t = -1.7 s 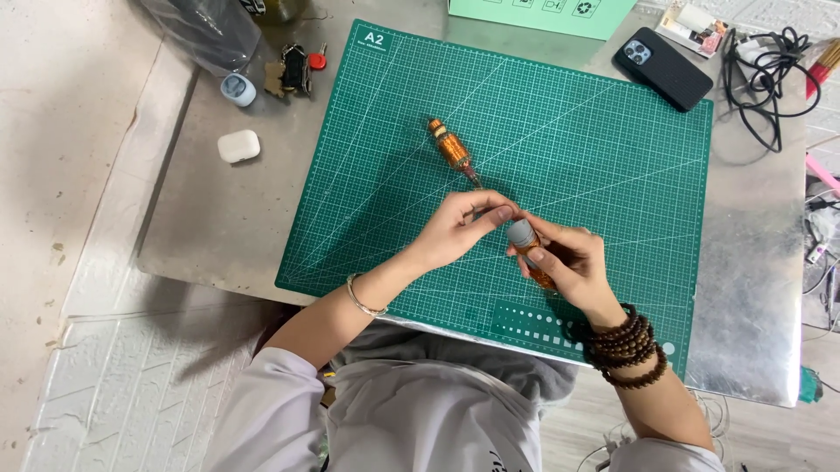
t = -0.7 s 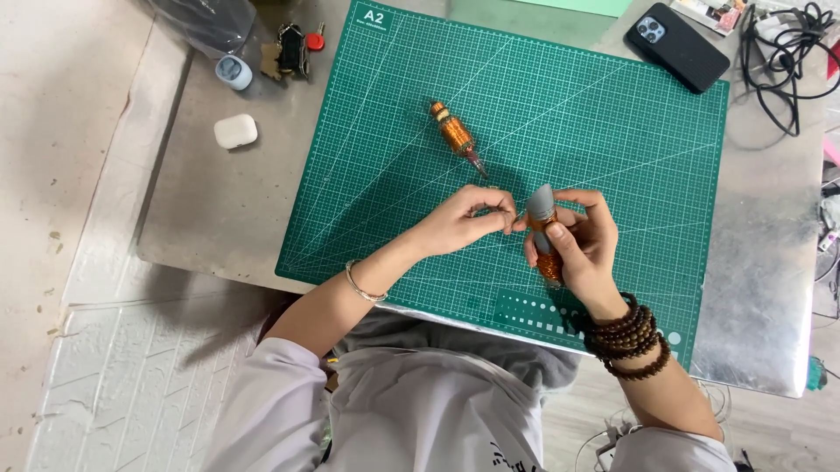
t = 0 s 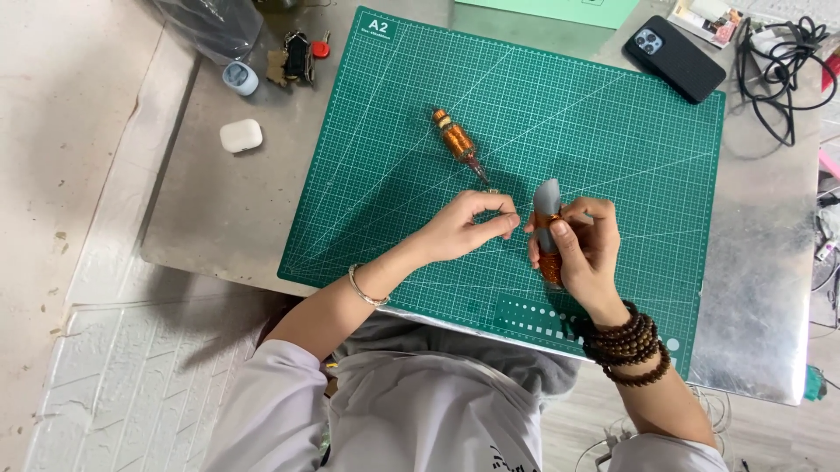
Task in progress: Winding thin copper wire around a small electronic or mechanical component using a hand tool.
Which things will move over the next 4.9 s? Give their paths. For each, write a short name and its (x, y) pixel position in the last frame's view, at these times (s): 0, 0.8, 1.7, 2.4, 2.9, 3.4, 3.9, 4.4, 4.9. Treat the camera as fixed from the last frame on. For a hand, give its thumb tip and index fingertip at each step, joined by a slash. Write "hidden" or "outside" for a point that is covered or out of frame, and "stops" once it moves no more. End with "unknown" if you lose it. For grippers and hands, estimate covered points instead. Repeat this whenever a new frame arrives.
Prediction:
grey-handled tool wrapped in copper wire: (549, 232) (531, 265) (553, 210) (560, 204) (578, 230) (553, 237) (547, 243) (562, 251) (611, 266)
left hand: (514, 223)/(511, 241) (516, 224)/(512, 233) (519, 213)/(514, 220) (521, 226)/(516, 230) (528, 224)/(528, 211) (533, 226)/(540, 216) (512, 219)/(516, 222) (497, 200)/(499, 204) (491, 186)/(487, 188)
right hand: (561, 220)/(565, 213) (521, 279)/(513, 272) (539, 216)/(551, 194) (551, 212)/(560, 195) (579, 212)/(561, 199) (549, 228)/(539, 208) (545, 232)/(528, 210) (572, 244)/(545, 217) (626, 263)/(594, 234)

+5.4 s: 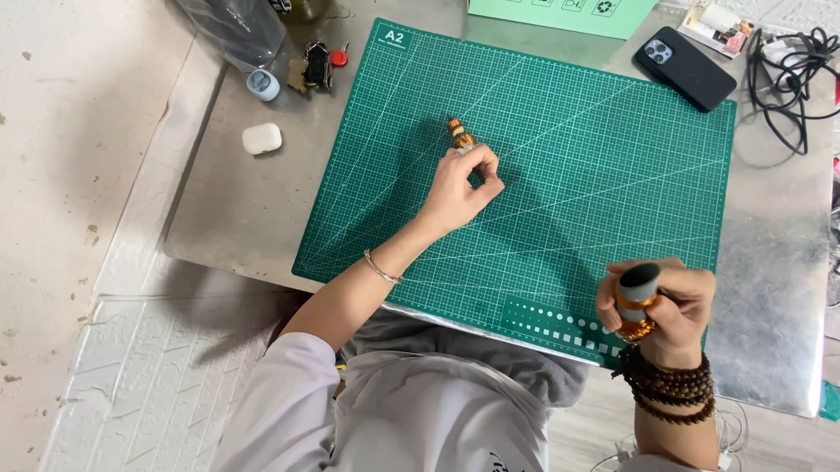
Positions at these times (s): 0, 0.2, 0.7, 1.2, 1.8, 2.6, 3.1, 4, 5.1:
grey-handled tool wrapped in copper wire: (635, 302) (654, 320) (733, 370) (792, 430) outside (814, 434) (828, 340) (585, 171) (584, 185)
copper-wound motor armature: (463, 140) (463, 140) (463, 140) (463, 140) (496, 156) (474, 215) (416, 210) (378, 188) (378, 188)
left hand: (503, 179)/(493, 183) (498, 174)/(489, 180) (492, 170)/(485, 176) (488, 173)/(481, 179) (484, 164)/(478, 167) (468, 135)/(461, 139) (457, 138)/(453, 135) (570, 165)/(573, 155) (581, 172)/(590, 157)
right hand: (652, 302)/(616, 272) (672, 327)/(636, 287) (736, 371)/(710, 337) (779, 435)/(770, 388) outside (835, 421)/outside outside (584, 156)/(579, 134) (586, 174)/(603, 146)

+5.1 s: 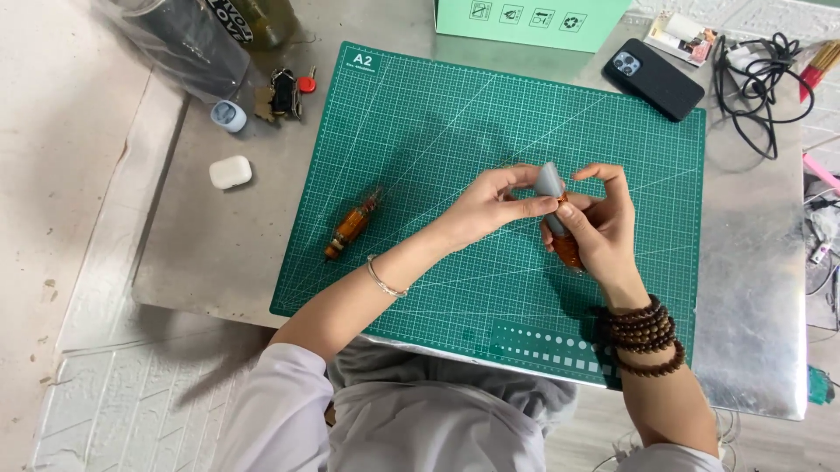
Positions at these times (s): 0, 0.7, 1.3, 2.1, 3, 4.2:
grey-handled tool wrapped in copper wire: (559, 218) (567, 213) (583, 209) (565, 245) (549, 273) (592, 210)
left hand: (556, 206)/(564, 189) (557, 206)/(554, 149) (544, 197)/(551, 196) (542, 219)/(551, 214) (540, 226)/(546, 224) (545, 225)/(544, 230)
right hand: (561, 207)/(576, 178) (570, 203)/(575, 189) (595, 193)/(592, 175) (557, 269)/(567, 243) (540, 280)/(532, 269) (571, 216)/(596, 199)

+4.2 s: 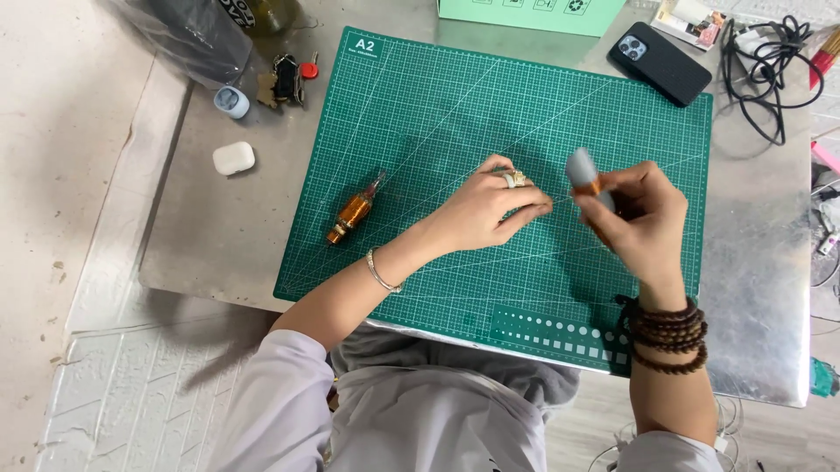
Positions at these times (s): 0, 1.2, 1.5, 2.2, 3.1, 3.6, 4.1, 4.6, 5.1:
grey-handled tool wrapped in copper wire: (593, 194) (561, 204) (569, 185) (602, 170) (533, 244) (579, 199) (572, 207) (561, 183) (563, 231)
left hand: (546, 209)/(545, 215) (532, 196)/(520, 216) (539, 210)/(514, 226) (528, 207)/(523, 223) (521, 196)/(515, 206) (533, 200)/(541, 218) (526, 183)/(539, 191) (520, 203)/(517, 210) (530, 198)/(529, 205)
right hand: (572, 200)/(598, 183) (551, 221)/(562, 205) (563, 200)/(576, 186) (582, 179)/(612, 160) (521, 263)/(521, 249) (554, 206)/(568, 174) (546, 206)/(573, 183) (562, 193)/(568, 174) (539, 244)/(549, 210)

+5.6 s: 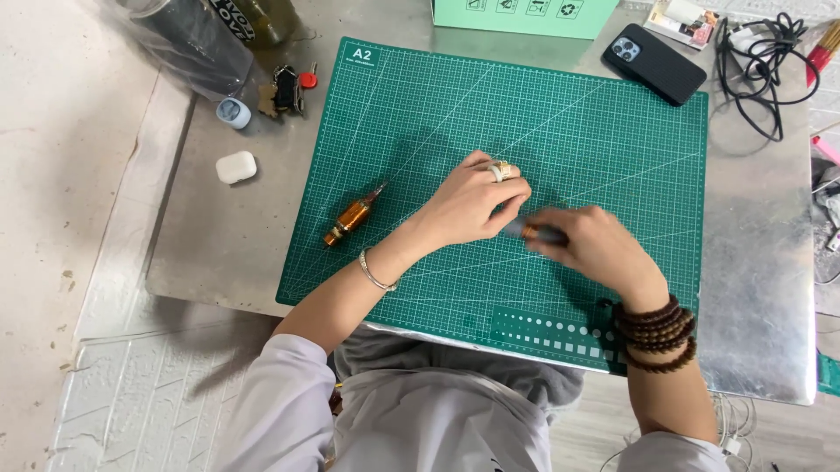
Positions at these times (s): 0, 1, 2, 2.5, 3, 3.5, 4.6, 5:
grey-handled tool wrapped in copper wire: (538, 232) (560, 202) (567, 212) (595, 212) (645, 194) (628, 197) (547, 186) (540, 233)
left hand: (521, 195)/(521, 206) (538, 200)/(536, 192) (500, 176)/(500, 179) (490, 159)/(484, 161) (499, 155)/(504, 154) (498, 154)/(504, 155) (529, 199)/(528, 195) (528, 217)/(530, 217)
right hand: (528, 249)/(528, 232) (553, 198)/(554, 177) (574, 206)/(561, 177) (605, 208)/(573, 200) (663, 194)/(630, 171) (642, 192)/(610, 176) (539, 194)/(549, 172) (524, 241)/(525, 232)

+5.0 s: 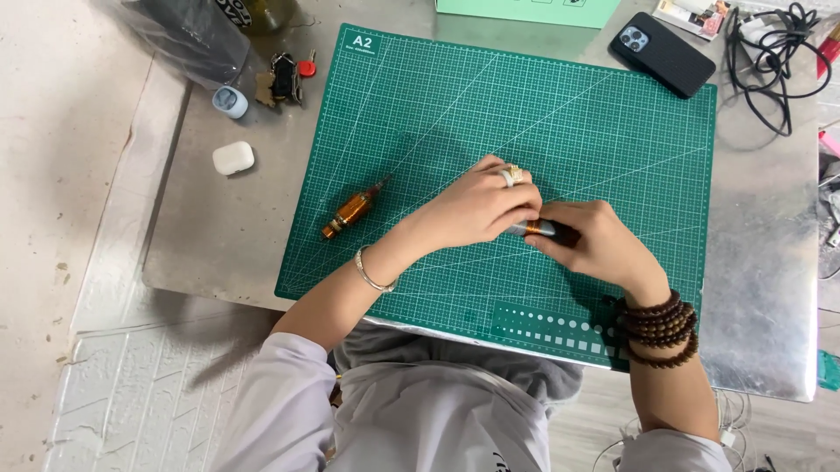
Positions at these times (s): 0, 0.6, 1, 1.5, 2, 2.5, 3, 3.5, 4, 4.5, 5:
grey-handled tool wrapped in copper wire: (545, 229) (561, 202) (557, 186) (562, 180) (562, 184) (574, 203) (593, 202) (589, 204) stops
left hand: (532, 213)/(534, 213) (530, 198)/(533, 206) (529, 199)/(532, 202) (529, 198)/(530, 201) (531, 196)/(532, 197) (530, 195)/(531, 196) (523, 178)/(537, 178) (534, 187)/(535, 186) (528, 200)/(536, 186) (537, 195)/(538, 204) (524, 169)/(543, 168)
right hand: (527, 237)/(529, 228) (549, 215)/(553, 191) (542, 195)/(560, 173) (549, 191)/(553, 178) (540, 186)/(565, 165) (550, 183)/(551, 189) (567, 182)/(569, 185) (564, 185)/(569, 187) (563, 188)/(566, 190) (556, 189)/(561, 191) (550, 191)/(560, 191)

